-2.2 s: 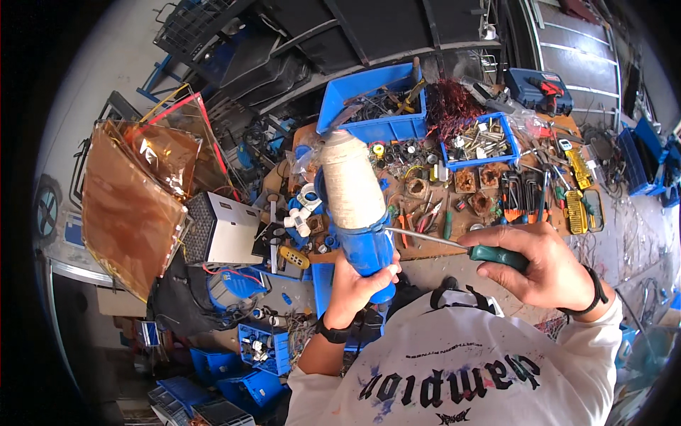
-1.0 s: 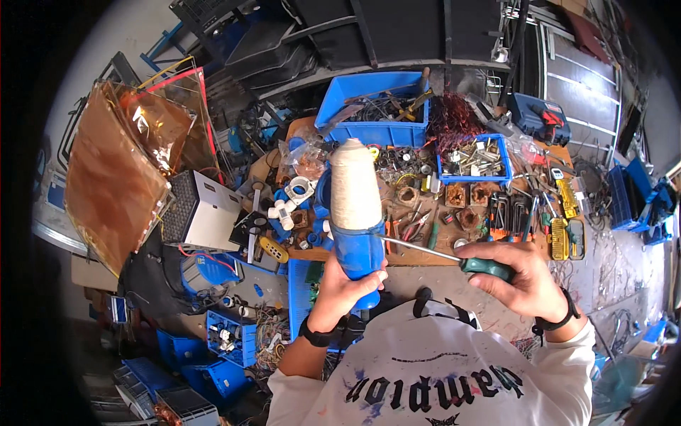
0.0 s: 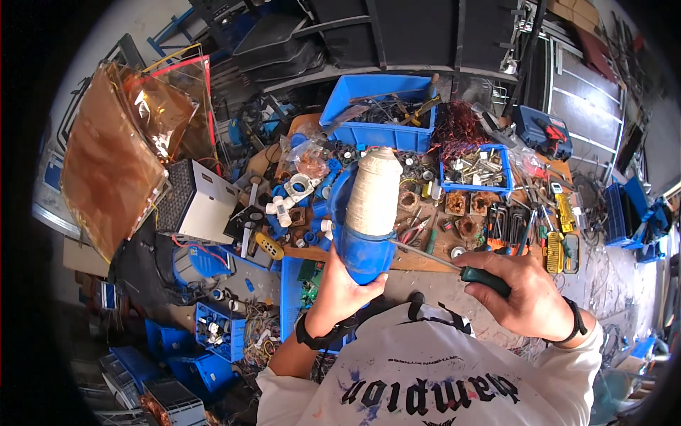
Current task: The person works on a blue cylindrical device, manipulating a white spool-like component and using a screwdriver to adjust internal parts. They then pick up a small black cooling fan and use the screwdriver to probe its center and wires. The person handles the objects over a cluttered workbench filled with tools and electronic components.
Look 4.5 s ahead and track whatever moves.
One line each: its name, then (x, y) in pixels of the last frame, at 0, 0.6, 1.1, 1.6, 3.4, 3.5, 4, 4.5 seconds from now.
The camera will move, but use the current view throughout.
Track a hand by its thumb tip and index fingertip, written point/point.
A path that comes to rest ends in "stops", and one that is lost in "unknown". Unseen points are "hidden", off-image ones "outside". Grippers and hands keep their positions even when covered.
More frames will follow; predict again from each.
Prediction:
blue cylindrical device with white spool: (369, 222) (359, 211) (375, 205) (366, 204) (366, 202) (369, 206) (384, 214) (378, 209)
long screwdriver with dark green handle: (465, 273) (451, 263) (467, 256) (459, 264) (485, 261) (489, 262) (490, 262) (477, 255)
left hand: (384, 277)/(357, 232) (385, 261)/(357, 228) (389, 263)/(369, 223) (388, 262)/(356, 223) (389, 265)/(357, 221) (389, 265)/(357, 221) (392, 269)/(355, 220) (388, 264)/(355, 217)
right hand: (476, 290)/(463, 262) (455, 280)/(448, 251) (470, 275)/(466, 251) (461, 283)/(457, 255) (492, 280)/(486, 253) (497, 281)/(489, 254) (501, 282)/(491, 255) (481, 275)/(472, 252)

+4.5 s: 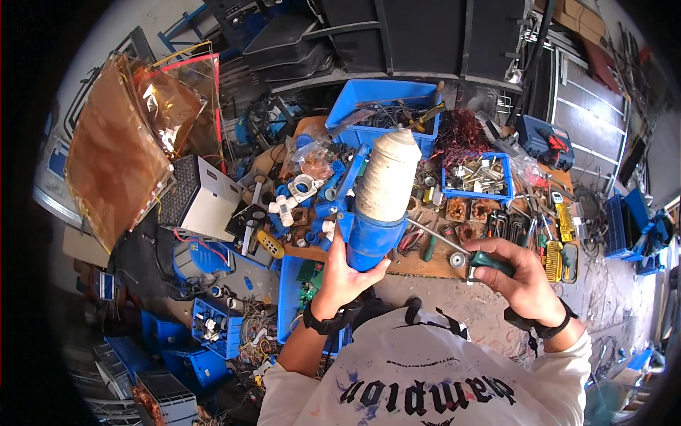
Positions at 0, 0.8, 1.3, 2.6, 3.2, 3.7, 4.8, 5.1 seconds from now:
blue cylindrical device with white spool: (379, 209) (376, 205) (372, 200) (347, 228) (388, 203) (399, 186) stops
long screwdriver with dark green handle: (473, 256) (462, 252) (459, 251) (489, 272) (479, 303) (465, 308) (462, 313) (463, 314)
left hand: (387, 263)/(356, 216) (387, 259)/(361, 216) (386, 257)/(359, 216) (356, 249)/(349, 243) (384, 229)/(376, 207) (381, 203)/(388, 180) (364, 201)/(363, 187) (354, 186)/(349, 170)
right hand: (477, 275)/(468, 252) (473, 261)/(459, 243) (471, 258)/(457, 242) (495, 278)/(489, 269) (476, 310)/(483, 302) (461, 309)/(471, 306) (457, 317)/(468, 314) (456, 315)/(468, 313)

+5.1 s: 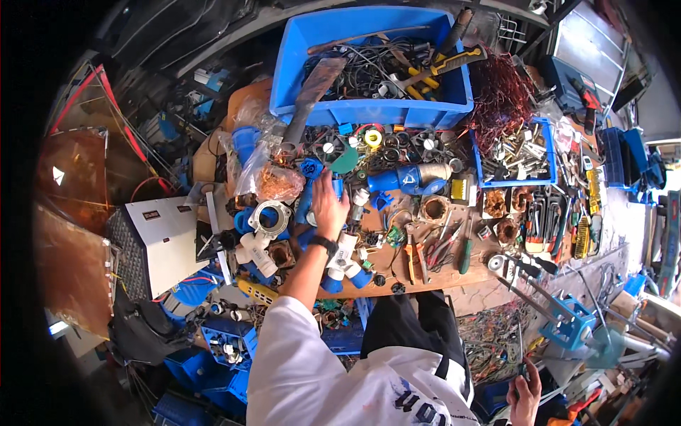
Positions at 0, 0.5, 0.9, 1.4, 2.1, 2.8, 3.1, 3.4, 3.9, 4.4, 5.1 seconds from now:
long screwdriver with dark green handle: (524, 367) (519, 389) (517, 389) (520, 369) outside (495, 425) (494, 424) outside (497, 425) outside outside
small black square cooling fan: (328, 147) (325, 139) (345, 150) (363, 312) outside outside outside outside outside stops
left hand: (344, 191)/(330, 170) (333, 157)/(327, 130) (358, 161)/(331, 132) (305, 318)/(384, 237) outside/(409, 410) outside outside outside/(435, 404) outside/(416, 393) outside/(419, 400) outside/(419, 399)
right hand: (520, 376)/(526, 360) (516, 398)/(521, 383) (513, 400)/(521, 386) (513, 386)/(522, 364) outside outside/(497, 422) outside/(501, 418) outside outside/(510, 423) outside outside

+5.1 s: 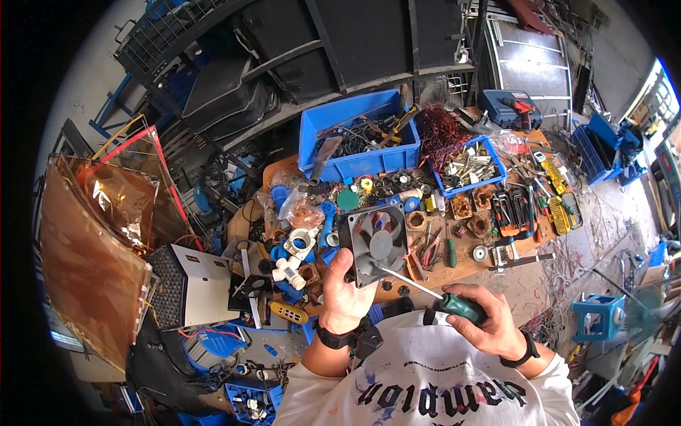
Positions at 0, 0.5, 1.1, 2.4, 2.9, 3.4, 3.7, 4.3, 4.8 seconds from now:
long screwdriver with dark green handle: (443, 299) (463, 277) (460, 287) (471, 281) (466, 282) (454, 284) (460, 281) (449, 291) (450, 296)
small black square cooling fan: (379, 244) (367, 239) (363, 236) (378, 239) (340, 229) (346, 234) (358, 236) (365, 250) (360, 260)
left hand: (332, 249)/(378, 217) (327, 246)/(365, 209) (330, 238)/(360, 213) (410, 257)/(337, 209) (299, 240)/(339, 208) (303, 231)/(366, 210) (308, 235)/(370, 209) (345, 271)/(348, 202) (337, 281)/(347, 208)
right hand: (448, 319)/(449, 291) (467, 296)/(468, 270) (459, 310)/(462, 281) (469, 305)/(473, 277) (463, 308)/(467, 281) (453, 310)/(458, 280) (457, 307)/(463, 276) (461, 313)/(459, 287) (461, 317)/(460, 292)

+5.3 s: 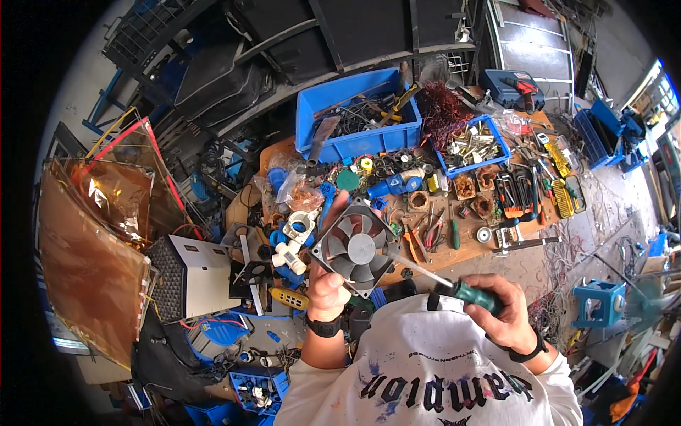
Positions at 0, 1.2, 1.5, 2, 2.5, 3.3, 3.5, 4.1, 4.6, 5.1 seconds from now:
long screwdriver with dark green handle: (454, 286) (453, 283) (452, 283) (455, 288) (457, 293) (460, 292) (457, 288) (456, 310) (457, 293) (459, 292)
small black square cooling fan: (359, 249) (354, 254) (357, 255) (356, 261) (357, 268) (364, 267) (367, 265) (358, 251) (358, 259) (362, 265)
left hand: (341, 277)/(341, 193) (334, 285)/(337, 196) (338, 287)/(340, 197) (335, 294)/(338, 201) (337, 301)/(341, 206) (349, 301)/(345, 208) (349, 299)/(347, 205) (345, 286)/(336, 198) (342, 293)/(339, 202) (343, 301)/(346, 204)

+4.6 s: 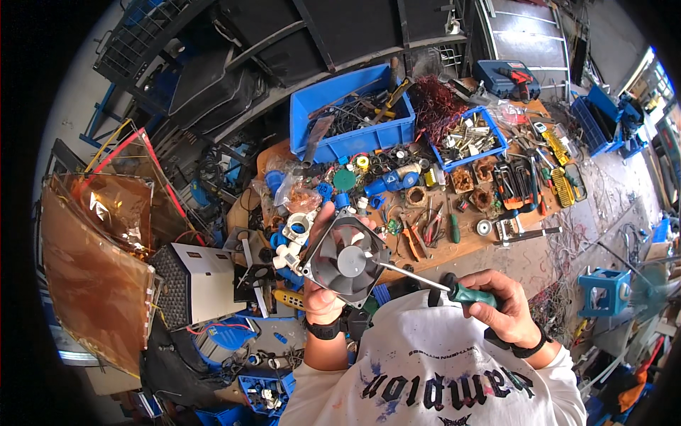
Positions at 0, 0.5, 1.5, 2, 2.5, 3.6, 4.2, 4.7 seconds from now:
long screwdriver with dark green handle: (451, 290) (454, 289) (502, 237) (488, 244) (509, 232) (487, 247) hidden hidden
small black square cooling fan: (348, 260) (353, 265) (372, 212) (382, 216) (398, 207) (395, 223) (364, 232) (335, 267)
left hand: (332, 295)/(328, 203) (334, 302)/(336, 205) (371, 226)/(362, 174) (384, 222)/(373, 172) (395, 208)/(394, 172) (376, 241)/(381, 176) (348, 250)/(365, 196) (327, 268)/(334, 232)
right hand: (468, 311)/(459, 286) (468, 312)/(461, 285) (517, 249)/(508, 224) (504, 261)/(494, 242) (519, 247)/(507, 230) (504, 268)/(494, 246) (542, 410)/(515, 416) (551, 423)/outside

